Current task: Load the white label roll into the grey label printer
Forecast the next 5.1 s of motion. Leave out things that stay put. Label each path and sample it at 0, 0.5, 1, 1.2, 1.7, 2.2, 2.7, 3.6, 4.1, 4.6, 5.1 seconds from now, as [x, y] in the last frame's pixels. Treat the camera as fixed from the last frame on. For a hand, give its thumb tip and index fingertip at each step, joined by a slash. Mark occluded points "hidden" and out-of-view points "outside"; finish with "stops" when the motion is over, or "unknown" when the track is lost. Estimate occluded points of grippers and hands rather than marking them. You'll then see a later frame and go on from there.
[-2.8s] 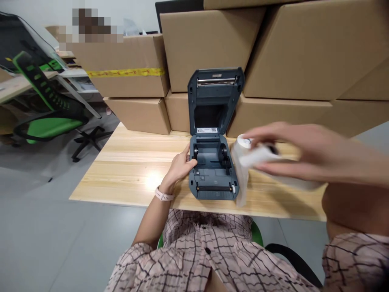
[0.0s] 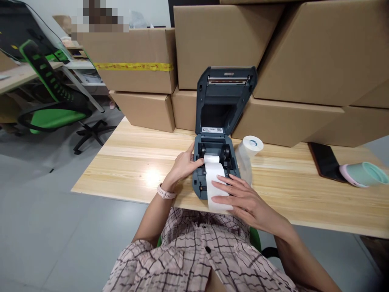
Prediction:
grey label printer with hinged lid: [216, 140] [216, 140] [219, 149] [218, 163] [217, 165] [218, 164] [218, 164] [220, 141] [217, 138] stops
small white paper roll with black core: [212, 160] [214, 160] [214, 160] [214, 160] [214, 160] [214, 160] [214, 160] [214, 160] [212, 159] [246, 165] [270, 159]
left hand: [204, 159]/[201, 142] [207, 167]/[189, 143] [188, 176]/[177, 153] [196, 171]/[184, 147] [206, 178]/[190, 156] [221, 209]/[217, 226] [188, 192]/[190, 205] [210, 159]/[198, 136] [202, 160]/[189, 132] [203, 161]/[191, 133] [203, 160]/[193, 133]
right hand: [227, 205]/[211, 200] [267, 174]/[260, 139] [275, 104]/[241, 100] [243, 176]/[226, 163] [235, 183]/[223, 173] [235, 184]/[223, 171] [218, 187]/[217, 178] [237, 114]/[234, 97] [215, 156]/[205, 159] [254, 174]/[233, 163] [271, 165]/[267, 155]

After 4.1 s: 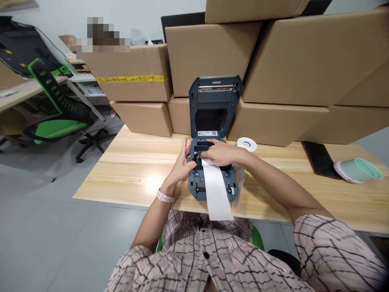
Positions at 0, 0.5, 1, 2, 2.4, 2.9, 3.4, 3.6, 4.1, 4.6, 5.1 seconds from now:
grey label printer with hinged lid: [212, 140] [212, 140] [212, 140] [212, 140] [212, 140] [212, 140] [212, 140] [212, 140] [212, 140] [211, 141] [213, 164]
small white paper roll with black core: [208, 161] [236, 165] [263, 159] [267, 162] stops
large white label roll: [246, 148] [246, 148] [246, 148] [246, 150] [240, 142] [209, 158] stops
left hand: [198, 163]/[185, 136] [199, 163]/[187, 137] [199, 163]/[189, 138] [199, 162]/[190, 137] [200, 163]/[191, 137] [198, 164]/[192, 137] [199, 163]/[195, 138] [199, 161]/[194, 139] [223, 197]/[225, 174] [219, 227]/[231, 215] [195, 172]/[180, 151]
right hand: [211, 159]/[202, 162] [245, 173]/[226, 164] [265, 164]/[261, 155] [252, 158]/[239, 142] [244, 153]/[227, 137] [207, 169]/[204, 155] [217, 215]/[203, 188] [216, 225]/[203, 186] [239, 218]/[220, 195] [242, 57]/[221, 71] [229, 199]/[221, 176]

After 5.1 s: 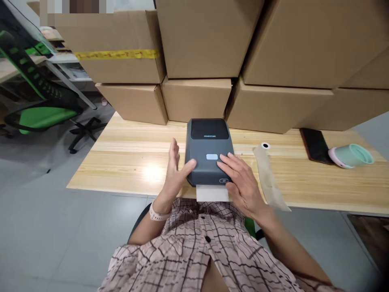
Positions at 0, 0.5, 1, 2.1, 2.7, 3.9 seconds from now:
grey label printer with hinged lid: [210, 152] [209, 153] [210, 155] [209, 154] [211, 134] [209, 128]
large white label roll: [206, 145] [206, 145] [206, 145] [206, 145] [206, 145] [248, 131]
left hand: [191, 160]/[175, 139] [194, 165]/[183, 145] [207, 191]/[206, 208] [191, 185]/[183, 161] [181, 131]/[181, 117] [190, 151]/[192, 132]
right hand: [225, 186]/[217, 163] [229, 188]/[217, 170] [234, 189]/[217, 170] [236, 185]/[233, 156] [240, 101]/[251, 60] [247, 145]/[229, 109]

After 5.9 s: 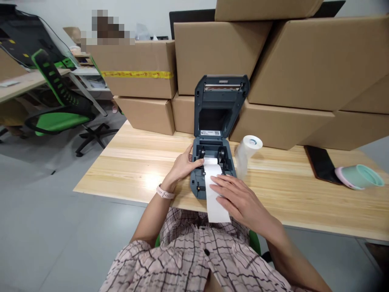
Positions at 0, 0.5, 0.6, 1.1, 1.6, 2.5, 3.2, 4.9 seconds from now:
grey label printer with hinged lid: [215, 140] [215, 140] [215, 140] [214, 141] [214, 165] [216, 165] [219, 160] [218, 144]
left hand: [205, 160]/[199, 143] [205, 159]/[198, 143] [203, 159]/[192, 142] [208, 199]/[189, 164] [210, 177]/[188, 153] [216, 209]/[206, 225] [186, 166]/[185, 161] [200, 133]/[195, 142]
right hand: [219, 198]/[208, 188] [216, 207]/[207, 192] [223, 208]/[211, 194] [259, 72]/[234, 73] [230, 183]/[217, 175] [229, 184]/[218, 174] [238, 201]/[241, 161] [213, 164]/[205, 161]

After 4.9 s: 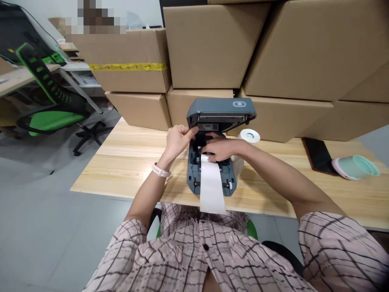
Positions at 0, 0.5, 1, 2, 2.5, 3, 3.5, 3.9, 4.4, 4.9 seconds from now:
small white paper roll with black core: [208, 157] [209, 158] [210, 159] [270, 165] stops
large white label roll: [249, 139] [249, 139] [249, 139] [249, 139] [249, 140] [212, 152] [207, 149] [208, 152] stops
left hand: [196, 129]/[191, 138] [199, 109]/[195, 115] [199, 109]/[196, 114] [206, 155]/[195, 138] [191, 159]/[192, 133] [193, 155]/[189, 136] [192, 155]/[192, 140] [193, 154]/[193, 142] [214, 191]/[218, 172] [194, 198]/[203, 201]
right hand: [210, 160]/[202, 157] [209, 159]/[205, 160] [210, 161]/[202, 158] [265, 170]/[265, 163] [249, 149]/[242, 132] [207, 163]/[203, 146] [206, 174]/[199, 161] [207, 202]/[199, 179] [240, 156]/[229, 148] [260, 91]/[231, 86]

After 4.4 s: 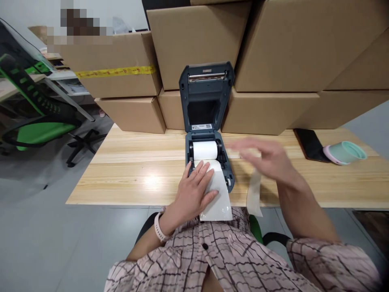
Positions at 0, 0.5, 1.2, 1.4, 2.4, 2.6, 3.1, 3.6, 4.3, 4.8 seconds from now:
grey label printer with hinged lid: [207, 134] [208, 137] [208, 158] [209, 158] [209, 160] [209, 160] [209, 159] [212, 153] [206, 134] [206, 134]
left hand: [214, 189]/[216, 170] [195, 198]/[204, 200] [201, 176]/[179, 154] [199, 180]/[180, 157] [182, 187]/[185, 184] [188, 187]/[183, 166] [190, 190]/[182, 170] [183, 173]/[178, 147] [191, 157]/[188, 141] [189, 159]/[191, 142]
right hand: [235, 152]/[225, 145] [248, 87]/[221, 84] [224, 182]/[217, 162] [225, 182]/[215, 164] [220, 181]/[213, 166] [240, 182]/[233, 156] [234, 188]/[232, 160] [239, 175]/[240, 132] [207, 134]/[204, 100] [210, 163]/[189, 133]

